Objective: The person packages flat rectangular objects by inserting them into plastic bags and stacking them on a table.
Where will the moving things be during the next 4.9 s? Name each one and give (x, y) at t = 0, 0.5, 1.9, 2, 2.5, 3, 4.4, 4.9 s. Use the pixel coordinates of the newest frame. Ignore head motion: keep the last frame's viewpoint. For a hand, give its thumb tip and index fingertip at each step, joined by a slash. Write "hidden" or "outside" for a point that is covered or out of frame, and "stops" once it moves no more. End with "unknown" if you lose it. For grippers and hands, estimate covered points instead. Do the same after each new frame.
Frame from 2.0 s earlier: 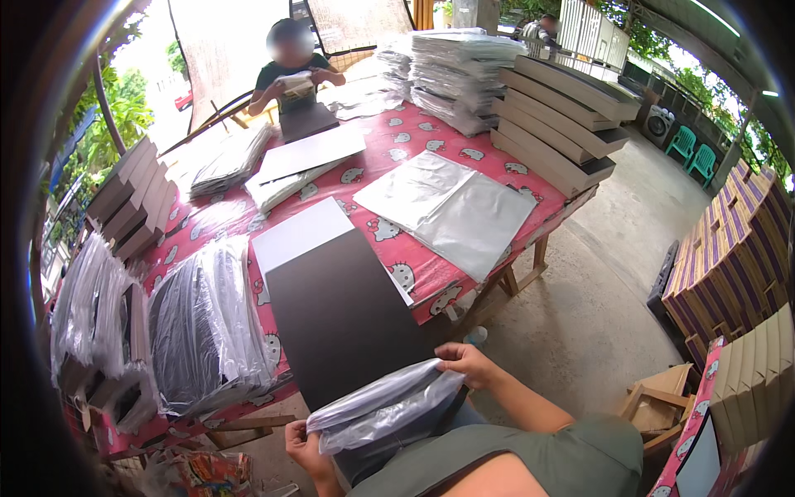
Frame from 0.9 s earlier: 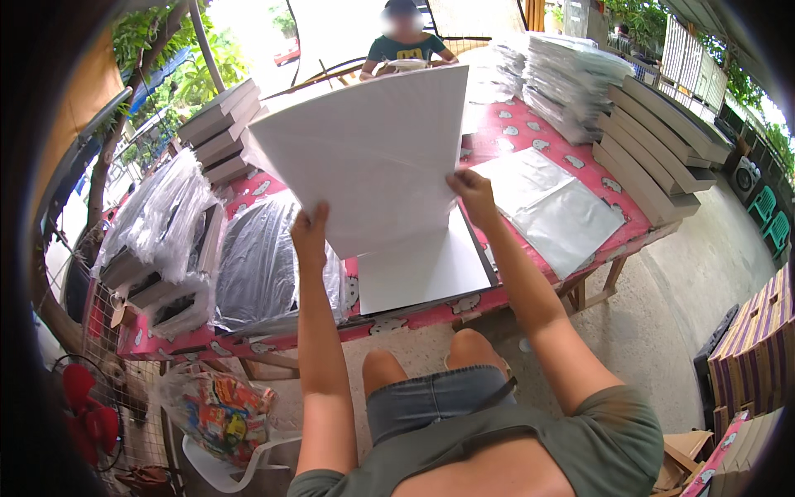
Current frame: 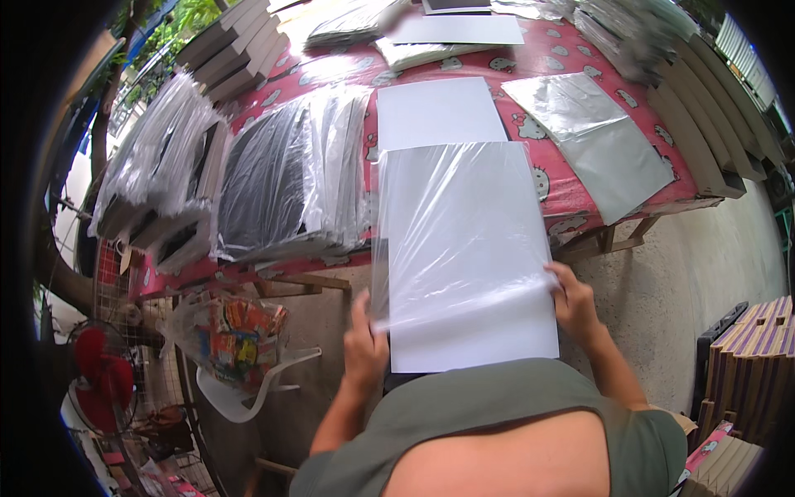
black-and-white board: (466, 255) (474, 244) (273, 191) stops
clear plastic bag: (460, 230) (474, 239) (273, 191) stops
clear plastic bag: (590, 139) (590, 139) (597, 140) (592, 140) (566, 182) (447, 201) (438, 222) (467, 233)
left hand: (376, 327)/(363, 293) (384, 338)/(395, 329) (334, 225)/(323, 216) (330, 226)/(315, 217) (537, 222)/(503, 136) (340, 161)/(339, 145) (373, 181)/(379, 183) (425, 234)/(439, 237)
right hand: (557, 283)/(552, 264) (528, 366)/(527, 337) (610, 188)/(618, 182) (613, 185)/(617, 182) (510, 234)/(511, 182) (502, 146)/(499, 153) (455, 180)/(457, 181) (493, 171)/(489, 168)

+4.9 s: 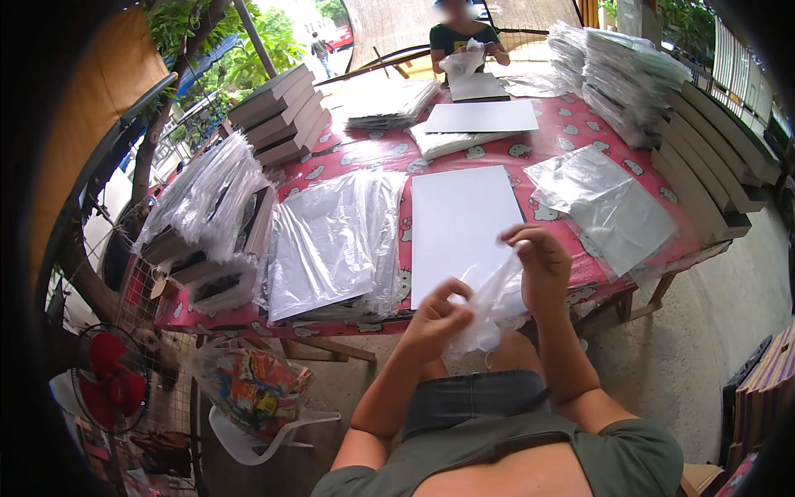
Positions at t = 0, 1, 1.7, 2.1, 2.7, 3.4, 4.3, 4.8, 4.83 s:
black-and-white board: (466, 224) (466, 224) (470, 236) (472, 302) (438, 162) (487, 330) (317, 244) stops
clear plastic bag: (487, 304) (441, 358) (471, 302) (476, 385) (438, 155) (489, 300) (317, 244) stops
left hand: (451, 301)/(462, 304) (381, 372)/(414, 346) (411, 305)/(414, 293) (402, 374)/(400, 360) (384, 225)/(381, 230) (414, 359)/(393, 332) (301, 282)/(287, 268) (434, 285)/(413, 263) (469, 294)/(446, 263)
right hand: (505, 251)/(503, 249) (529, 353)/(517, 346) (542, 293)/(542, 271) (555, 354)/(552, 342) (521, 187)/(520, 191) (560, 353)/(559, 321) (350, 288)/(354, 274) (628, 283)/(630, 271) (618, 287)/(618, 276)

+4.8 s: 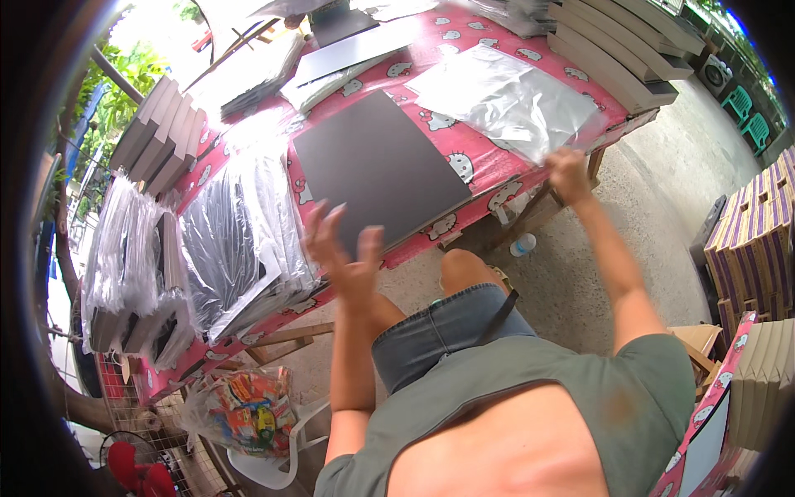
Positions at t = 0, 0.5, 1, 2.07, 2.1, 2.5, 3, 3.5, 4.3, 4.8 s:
black-and-white board: (379, 171) (379, 171) (379, 171) (379, 171) (379, 171) (379, 171) (379, 171) (379, 171) (389, 231) (300, 132)
clear plastic bag: (515, 108) (407, 301) (395, 325) (383, 345) (385, 337) (428, 295) (424, 295) (421, 283) (430, 317) (259, 96)
left hand: (378, 234)/(338, 211) (337, 281)/(332, 273) (334, 276)/(326, 272) (298, 352)/(306, 344) (288, 356)/(296, 343) (324, 353)/(333, 340) (341, 364)/(348, 343) (331, 302)/(342, 292) (344, 326)/(348, 326) (172, 209)/(168, 185)
right hand: (546, 173)/(542, 162) (430, 242)/(426, 225) (405, 235)/(404, 237) (478, 324)/(458, 317) (481, 323)/(460, 314) (475, 259)/(470, 261) (479, 253)/(468, 247) (488, 240)/(479, 234) (489, 268)/(483, 259) (441, 20)/(428, 19)

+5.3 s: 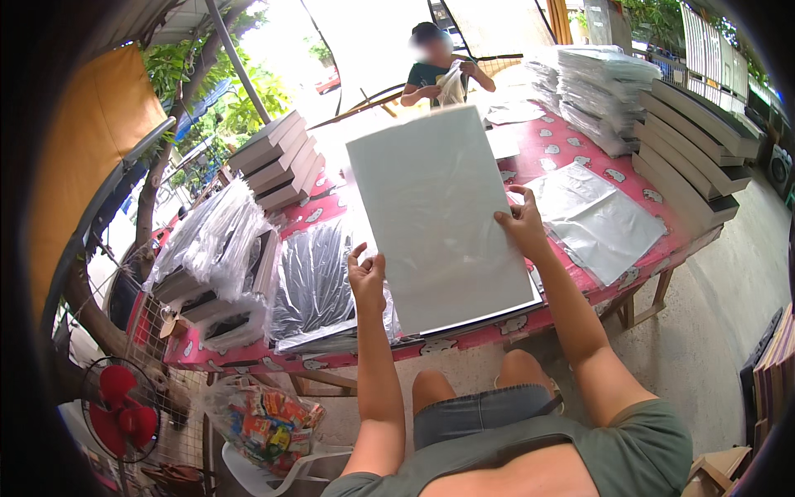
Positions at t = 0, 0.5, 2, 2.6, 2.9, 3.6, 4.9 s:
black-and-white board: (441, 224) (478, 340) (327, 286) stops
clear plastic bag: (437, 211) (478, 338) (327, 286) stops
black-and-white board: (480, 253) (480, 253) (480, 253) (480, 253) (480, 253) (480, 253) (472, 269)
clear plastic bag: (596, 221) (596, 221) (589, 221) (457, 299) (444, 307) (448, 355) (488, 339)
left hand: (381, 258)/(365, 246) (407, 419)/(403, 402) (432, 295)/(402, 276) (432, 274)/(428, 265) (405, 276)/(411, 270) (418, 328)/(428, 334) (412, 332)/(413, 330)
right hand: (499, 220)/(509, 196) (551, 401)/(550, 388) (590, 222)/(591, 223) (487, 260)/(488, 250) (472, 277)/(471, 270) (519, 340)/(513, 338) (541, 305)/(542, 296)

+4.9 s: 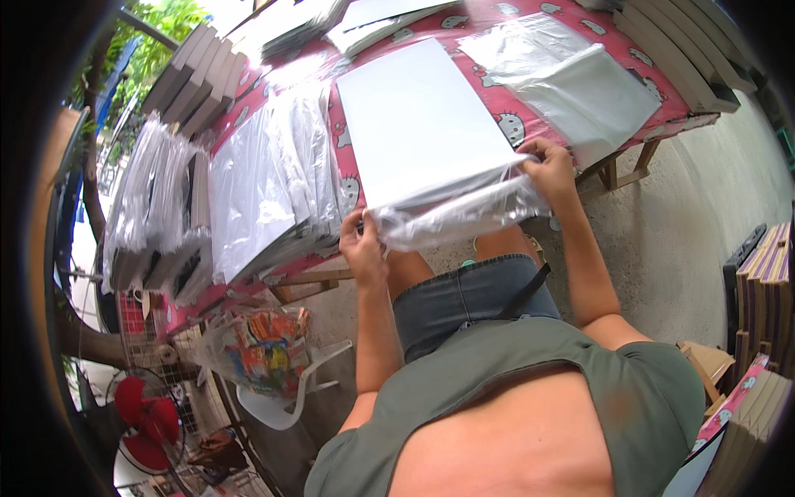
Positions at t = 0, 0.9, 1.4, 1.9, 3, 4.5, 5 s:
black-and-white board: (425, 127) (375, 89) (386, 23) (386, 42) (405, 191) (251, 198) (251, 198)
clear plastic bag: (457, 209) (373, 76) (396, 27) (393, 50) (405, 178) (251, 198) (251, 198)
clear plastic bag: (565, 87) (565, 87) (565, 87) (565, 87) (565, 87) (545, 78) (419, 166)
left hand: (366, 215)/(366, 211) (206, 171)/(219, 128) (291, 70)/(284, 68) (339, 109)/(339, 108) (333, 294)/(317, 281) (478, 67)/(457, 36) (337, 96)/(353, 100)
right hand: (518, 164)/(518, 153) (553, 12)/(526, 1) outside (483, 44)/(479, 38) (489, 282)/(484, 241) (482, 38)/(481, 43) (440, 102)/(426, 65)

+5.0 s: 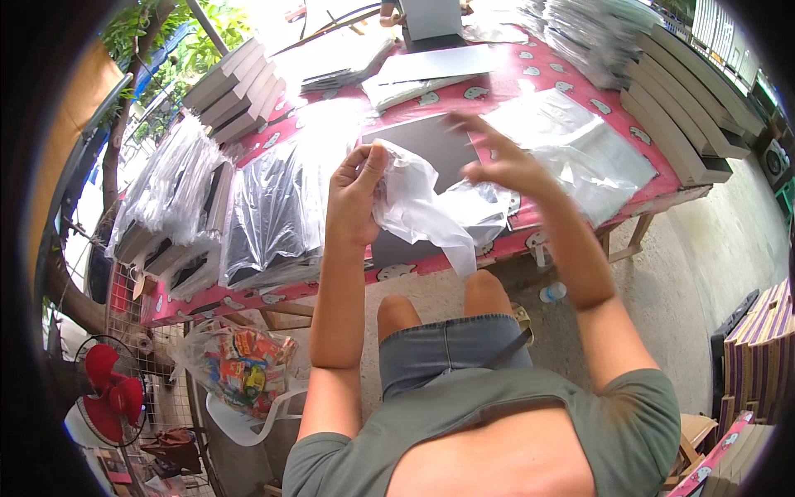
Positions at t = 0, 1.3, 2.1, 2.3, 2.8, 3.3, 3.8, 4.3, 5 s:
black-and-white board: (429, 147) (429, 147) (429, 147) (429, 147) (408, 234) (429, 158) (375, 87) (402, 286) (273, 181)
clear plastic bag: (429, 209) (452, 293) (446, 301) (437, 291) (455, 299) (385, 179) (354, 105) (420, 269) (253, 198)
left hand: (373, 145)/(385, 151) (376, 299)/(389, 282) (394, 292)/(395, 273) (371, 272)/(381, 268) (400, 294)/(396, 286) (262, 196)/(278, 172) (338, 157)/(326, 157) (388, 311)/(386, 299) (229, 247)/(213, 256)
right hand: (453, 166)/(447, 132) (494, 265)/(480, 253) (516, 283)/(508, 283) (524, 275)/(522, 265) (541, 262)/(535, 243) (580, 108)/(574, 83) (468, 100)/(466, 91) (509, 274)/(505, 264) (322, 221)/(328, 209)

